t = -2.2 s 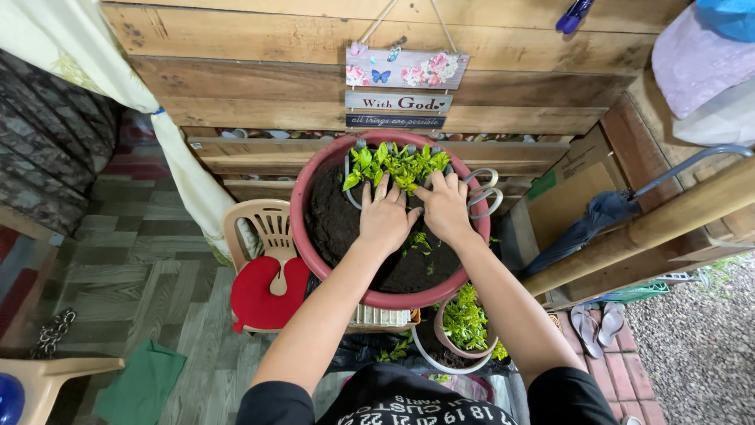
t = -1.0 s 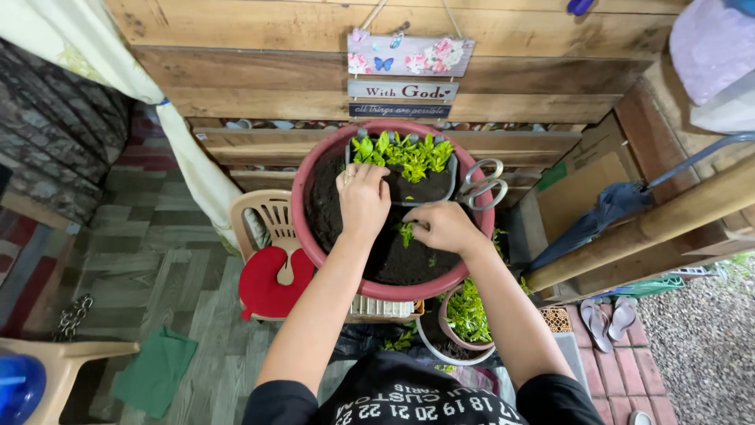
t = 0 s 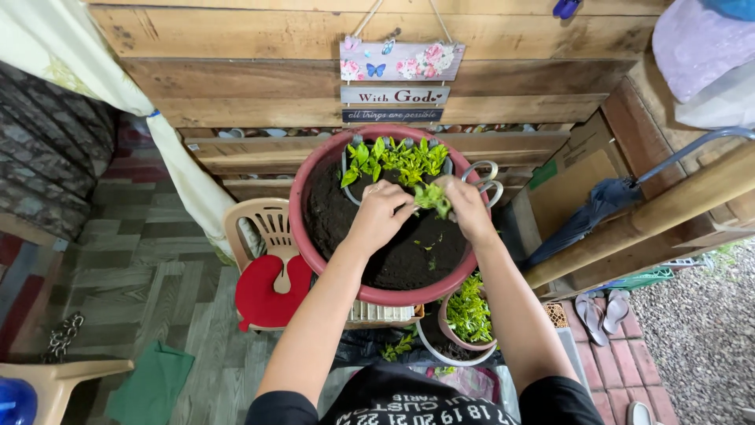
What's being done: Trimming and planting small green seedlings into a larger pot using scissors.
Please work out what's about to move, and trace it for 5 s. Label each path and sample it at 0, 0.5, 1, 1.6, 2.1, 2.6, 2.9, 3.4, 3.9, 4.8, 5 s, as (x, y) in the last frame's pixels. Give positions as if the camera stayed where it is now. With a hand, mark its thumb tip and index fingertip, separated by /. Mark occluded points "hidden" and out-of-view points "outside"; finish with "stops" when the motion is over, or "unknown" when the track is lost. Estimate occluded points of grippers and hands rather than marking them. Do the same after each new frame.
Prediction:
small green seedling: (432, 198) (425, 190) (448, 185) (398, 162) (380, 165) (379, 166) (381, 170) (406, 167) stops
left hand: (414, 209)/(411, 205) (413, 207)/(412, 206) (422, 218)/(415, 215) (425, 222)/(408, 225) (390, 197)/(383, 188) (399, 202)/(380, 179) (400, 203)/(379, 181) (400, 206)/(382, 183) (407, 212)/(391, 178) (420, 214)/(394, 175) (423, 206)/(402, 172)
right hand: (442, 187)/(432, 194) (437, 192)/(434, 181) (452, 182)/(453, 176) (398, 153)/(401, 145) (387, 162)/(387, 153) (386, 169)/(383, 160) (384, 173)/(380, 164) (427, 176)/(410, 163) (429, 201)/(403, 188) (441, 195)/(425, 179) (439, 194)/(422, 180)

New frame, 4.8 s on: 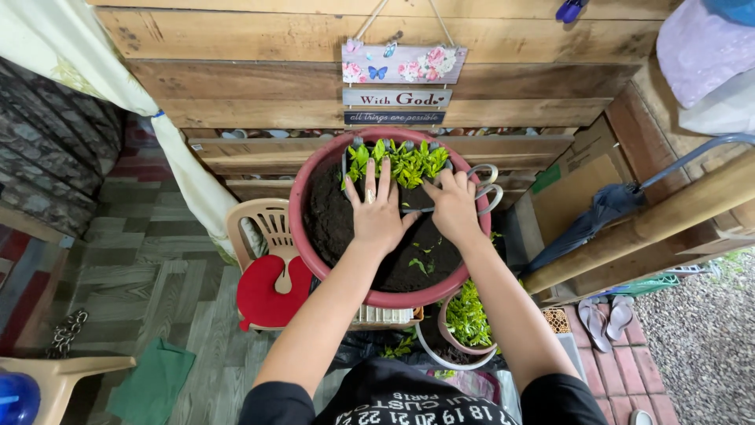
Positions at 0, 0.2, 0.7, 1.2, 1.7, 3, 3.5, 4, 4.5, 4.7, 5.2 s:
left hand: (417, 218)/(391, 179) (420, 210)/(399, 175) (415, 212)/(398, 178) (402, 208)/(407, 201) (347, 169)/(347, 166) (403, 216)/(398, 186) (424, 234)/(418, 192) (429, 240)/(429, 203) (434, 215)/(430, 185) (427, 216)/(420, 185) (415, 224)/(401, 182)
right hand: (438, 199)/(422, 183) (436, 198)/(420, 184) (433, 197)/(414, 188) (436, 195)/(416, 188) (433, 206)/(401, 198) (433, 189)/(415, 181) (454, 187)/(433, 174) (455, 187)/(436, 175) (458, 182)/(443, 173) (456, 184)/(439, 175) (441, 197)/(422, 187)

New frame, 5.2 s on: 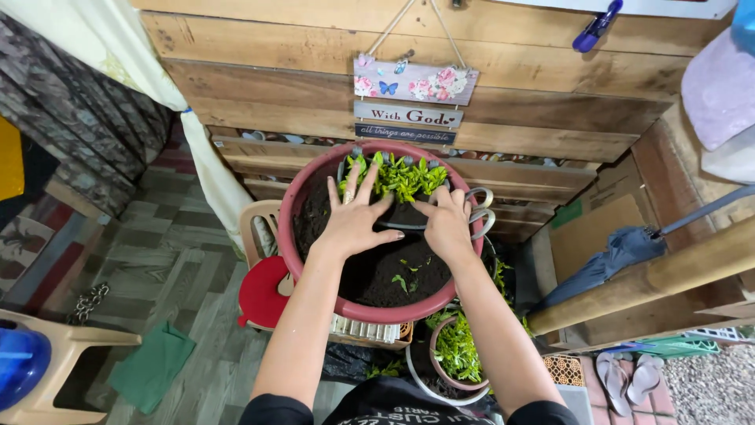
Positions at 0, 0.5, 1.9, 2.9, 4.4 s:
metal scissors: (479, 214) (479, 214) (479, 214) (479, 214) (455, 242)
bunch of leafy green cuttings: hidden hidden (503, 315) (507, 325) (399, 176)
left hand: (399, 241)/(392, 198) (399, 245)/(394, 201) (402, 225)/(395, 206) (410, 215)/(409, 200) (386, 196)/(383, 184)
right hand: (431, 218)/(413, 206) (432, 218)/(416, 206) (477, 322)/(480, 308) (546, 349)/(541, 338) (482, 264)/(473, 231)

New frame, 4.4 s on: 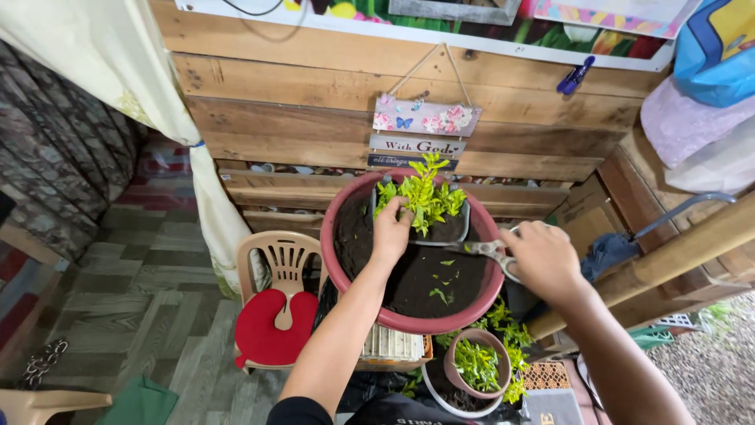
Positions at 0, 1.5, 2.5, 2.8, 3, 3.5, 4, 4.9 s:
metal scissors: (486, 249) (493, 263) (468, 260) (467, 264) (471, 270) (483, 262) (474, 262) (480, 264)
bunch of leafy green cuttings: (425, 195) (425, 207) (426, 204) (427, 204) (430, 206) stops
left hand: (413, 213)/(409, 202) (413, 219)/(412, 209) (426, 216)/(420, 209) (428, 219)/(424, 211) (424, 216)/(423, 213) (430, 219)/(433, 211) (432, 223)/(434, 213) (427, 218)/(428, 212)
right hand: (516, 266)/(505, 238) (475, 267)/(485, 248) (466, 286)/(482, 258) (463, 289)/(478, 270) (470, 297)/(481, 273) (476, 291)/(490, 266) (465, 283)/(479, 261) (477, 288)/(487, 270)

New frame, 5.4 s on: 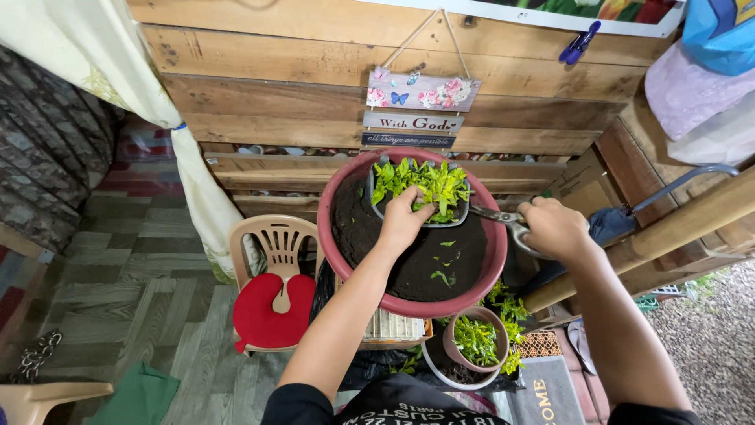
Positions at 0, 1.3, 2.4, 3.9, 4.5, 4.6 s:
metal scissors: (507, 220) (484, 232) (483, 249) hidden (513, 205) (513, 205)
left hand: (434, 208)/(428, 199) (426, 212)/(422, 204) (423, 217)/(424, 208) (448, 241)/(435, 243) (427, 208)/(423, 196) (420, 199)/(414, 188)
right hand: (524, 235)/(523, 212) (479, 258)/(487, 233) (466, 261)/(474, 248) (470, 191)/(466, 179) (453, 191)/(454, 185) (473, 189)/(469, 175)

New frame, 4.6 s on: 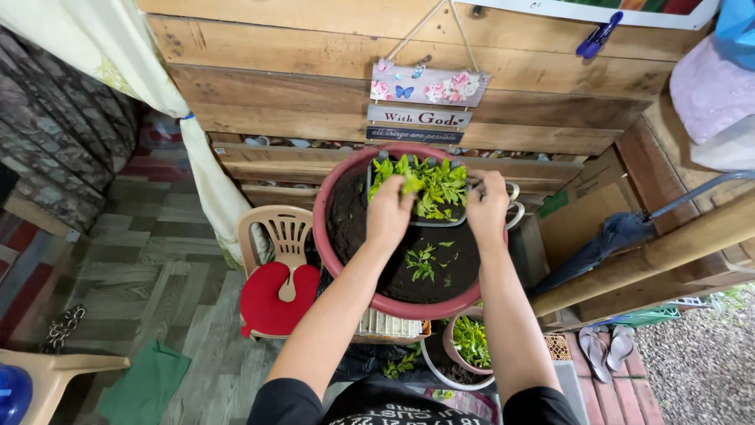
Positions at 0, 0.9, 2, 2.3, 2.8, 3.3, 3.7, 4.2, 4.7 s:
bunch of leafy green cuttings: (419, 184) (446, 193) (415, 177) (426, 184) (430, 184) (425, 178) (392, 162) (438, 181) (434, 180)
left hand: (415, 195)/(409, 184) (446, 219)/(437, 213) (408, 185)/(409, 184) (420, 191)/(421, 188) (424, 197)/(426, 194) (423, 193)/(423, 191) (397, 177)/(396, 171) (433, 198)/(433, 192) (431, 197)/(430, 189)
right hand: (473, 187)/(469, 172) (467, 199)/(462, 192) (453, 192)/(452, 185) (445, 194)/(448, 183) (437, 197)/(441, 186) (443, 195)/(444, 184) (437, 214)/(442, 210) (442, 199)/(444, 193) (437, 199)/(437, 191)

